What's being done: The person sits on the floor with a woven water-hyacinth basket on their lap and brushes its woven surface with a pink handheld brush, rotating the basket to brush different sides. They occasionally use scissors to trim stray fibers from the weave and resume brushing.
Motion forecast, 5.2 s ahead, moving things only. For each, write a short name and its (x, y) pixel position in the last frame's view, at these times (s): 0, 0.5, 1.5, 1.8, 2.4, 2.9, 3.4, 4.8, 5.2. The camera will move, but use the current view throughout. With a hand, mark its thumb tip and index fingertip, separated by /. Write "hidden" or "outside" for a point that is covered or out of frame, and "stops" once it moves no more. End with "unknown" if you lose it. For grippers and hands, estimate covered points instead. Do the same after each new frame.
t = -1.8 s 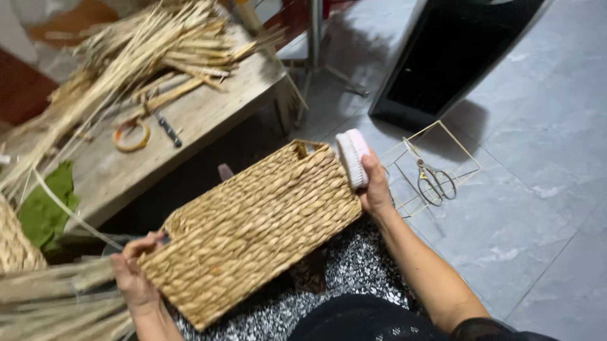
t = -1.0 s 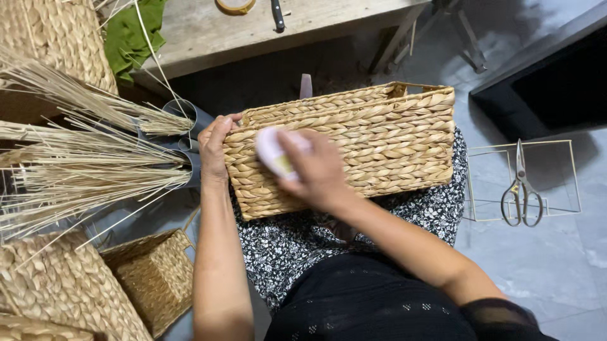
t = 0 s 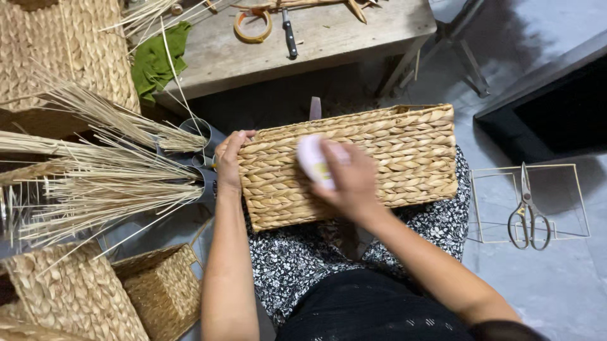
pink oval scrub brush: (320, 162) (349, 166) (339, 188) (262, 220) (369, 176) (346, 155) (311, 157) (347, 149) (381, 149)
right hand: (316, 185)/(327, 142) (340, 183)/(362, 145) (330, 206)/(345, 169) (276, 240)/(263, 204) (359, 191)/(386, 154) (343, 174)/(359, 135) (306, 179)/(319, 137) (347, 171)/(362, 129) (363, 165)/(401, 132)

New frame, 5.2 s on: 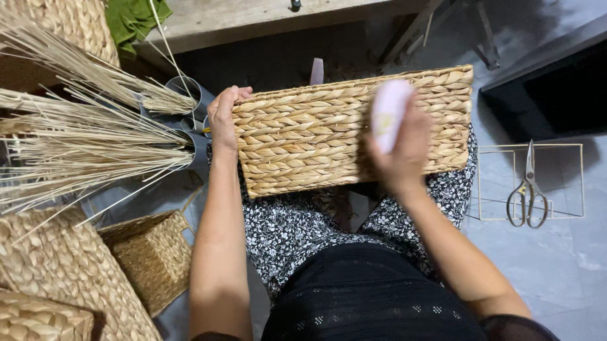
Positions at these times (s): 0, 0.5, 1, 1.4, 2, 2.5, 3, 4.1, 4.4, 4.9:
pink oval scrub brush: (390, 116) (317, 146) (358, 149) (281, 175) (349, 147) (368, 122) (316, 116) (252, 160) (395, 135) (287, 178)
right hand: (368, 133)/(415, 96) (320, 173)/(329, 124) (344, 171)/(372, 129) (297, 200)/(289, 155) (336, 167)/(365, 124) (362, 144)/(388, 97) (310, 144)/(335, 95) (264, 187)/(263, 137) (385, 158)/(418, 112) (295, 201)/(299, 157)

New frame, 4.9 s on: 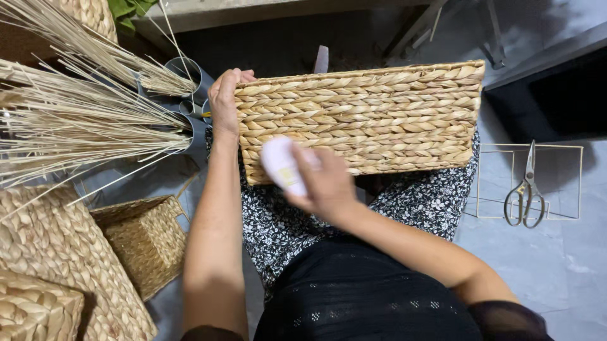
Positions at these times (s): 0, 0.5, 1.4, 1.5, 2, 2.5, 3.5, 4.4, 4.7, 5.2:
pink oval scrub brush: (285, 166) (403, 146) (469, 116) (439, 112) (486, 100) (267, 117) (247, 165) (274, 163) (335, 150) (461, 142)
left hand: (234, 71)/(250, 83) (234, 73)/(249, 84) (229, 75)/(244, 86) (228, 74)/(243, 86) (233, 73)/(249, 84) (232, 70)/(248, 82) (232, 70)/(250, 81) (229, 72)/(247, 85) (228, 74)/(246, 87) (247, 65)/(250, 63)
right hand: (293, 190)/(299, 145) (389, 167)/(428, 125) (437, 130)/(505, 100) (408, 131)/(468, 97) (448, 120)/(514, 85) (270, 145)/(287, 88) (262, 191)/(256, 138) (284, 190)/(283, 141) (334, 177)/(352, 129) (434, 155)/(495, 128)

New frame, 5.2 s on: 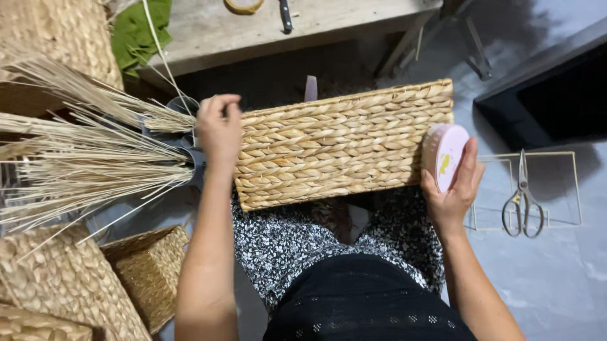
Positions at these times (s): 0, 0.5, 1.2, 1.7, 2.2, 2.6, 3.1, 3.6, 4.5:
woven water-hyacinth basket: (343, 145) (345, 143) (359, 141) (389, 145) (387, 181) (386, 213) (377, 206) (370, 211) (386, 207)
pink oval scrub brush: (446, 157) (457, 162) (510, 142) (502, 138) (496, 165) (514, 205) (313, 272) (472, 240) (450, 244)
left hand: (237, 103)/(240, 101) (430, 85)/(418, 85) (429, 71)/(415, 85) (314, 97)/(327, 103) (276, 145)/(296, 166) (321, 211)/(322, 204) (311, 190)/(314, 197) (312, 190)/(315, 199) (315, 183)/(322, 191)
right hand: (423, 171)/(476, 142) (446, 176)/(484, 145) (521, 155)/(519, 128) (505, 168)/(483, 139) (501, 191)/(473, 155) (522, 230)/(530, 184) (318, 300)/(330, 264) (428, 256)/(500, 231) (415, 266)/(475, 240)

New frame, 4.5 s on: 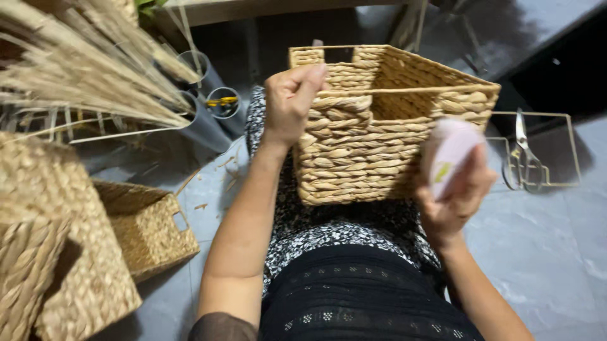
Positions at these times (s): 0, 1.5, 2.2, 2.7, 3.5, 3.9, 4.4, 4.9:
pink oval scrub brush: (451, 157) (379, 175) (327, 173) (480, 149) (479, 144) (476, 146) (400, 153) (486, 132)
left hand: (320, 67)/(326, 89) (322, 65)/(321, 89) (309, 63)/(316, 90) (330, 60)/(336, 66) outside/(466, 332) (404, 219)/(416, 195) (342, 68)/(335, 78) (348, 68)/(336, 84)
right hand: (414, 187)/(475, 150) (368, 207)/(398, 164) (323, 210)/(347, 160) (442, 165)/(506, 144) (442, 161)/(504, 141) (435, 166)/(501, 145) (374, 183)/(424, 142) (441, 161)/(502, 126)

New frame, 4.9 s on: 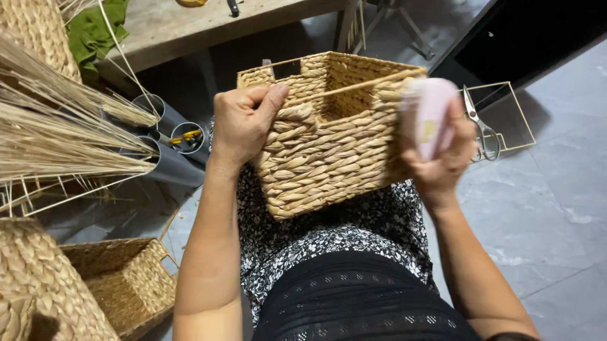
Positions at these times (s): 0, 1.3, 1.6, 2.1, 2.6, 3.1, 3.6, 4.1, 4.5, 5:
pink oval scrub brush: (429, 118) (427, 130) (382, 146) (337, 185) (376, 166) (365, 154) (406, 143) (406, 145) (393, 151) (343, 168)
left hand: (284, 87)/(279, 102) (282, 82)/(287, 96) (274, 78)/(281, 92) (270, 78)/(279, 91) (268, 73)/(278, 88) (286, 88)/(284, 99) (302, 151)/(311, 107) (303, 153)/(318, 110) (320, 138)/(331, 110) (323, 126)/(323, 123)
right hand: (396, 153)/(442, 110) (403, 154)/(451, 121) (361, 180)/(407, 132) (334, 222)/(350, 175) (356, 201)/(391, 158) (353, 192)/(380, 146) (385, 167)/(426, 130) (381, 167)/(427, 135) (369, 183)/(412, 139) (334, 198)/(353, 147)

